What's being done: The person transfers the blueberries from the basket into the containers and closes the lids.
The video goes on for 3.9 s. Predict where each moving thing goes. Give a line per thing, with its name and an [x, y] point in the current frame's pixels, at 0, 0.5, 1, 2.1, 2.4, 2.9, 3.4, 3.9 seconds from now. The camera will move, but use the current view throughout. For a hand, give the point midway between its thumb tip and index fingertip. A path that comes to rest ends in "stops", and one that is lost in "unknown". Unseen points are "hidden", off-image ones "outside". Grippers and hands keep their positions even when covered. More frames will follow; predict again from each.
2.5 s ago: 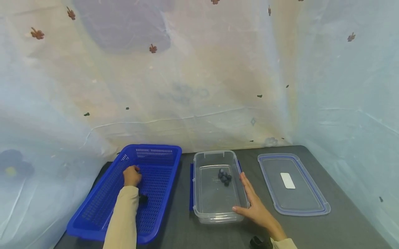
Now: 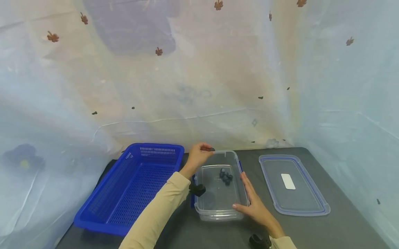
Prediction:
blueberry: [213, 149] [218, 153] [219, 161] [219, 172] stops
left hand: [211, 151] [216, 154] [216, 160] [215, 173] [215, 171] [219, 159] [238, 149] [264, 164]
right hand: [236, 191] [236, 190] [236, 190] [235, 191] [235, 190] [242, 184] [277, 168] [309, 169]

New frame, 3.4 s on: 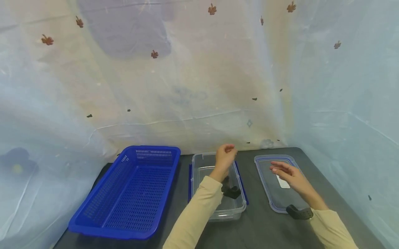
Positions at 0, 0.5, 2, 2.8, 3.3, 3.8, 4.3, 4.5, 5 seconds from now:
clear plastic lid with blue seal: [287, 183] [287, 183] [294, 179] [270, 158] [246, 152] [219, 157] [212, 147] [214, 140] [213, 166]
left hand: [234, 150] [259, 164] [270, 182] [244, 157] [217, 153] [191, 156] [183, 148] [183, 146] [186, 160]
right hand: [272, 168] [302, 168] [314, 184] [293, 164] [268, 149] [243, 154] [237, 149] [239, 149] [235, 162]

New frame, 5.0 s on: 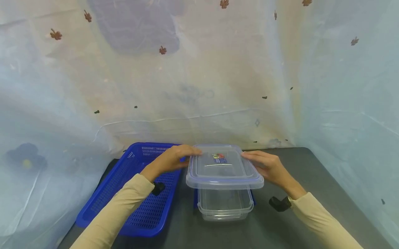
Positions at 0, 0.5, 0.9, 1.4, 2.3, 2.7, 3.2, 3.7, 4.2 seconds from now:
clear plastic lid with blue seal: [223, 165] [223, 176] [224, 178] [223, 178] [223, 180] [223, 180] [224, 178] stops
left hand: [194, 159] [200, 165] [204, 167] [203, 167] [195, 151] [196, 174] [199, 178] [199, 179] [201, 182]
right hand: [244, 162] [241, 169] [240, 173] [237, 172] [246, 169] [243, 179] [243, 177] [243, 178] [244, 181]

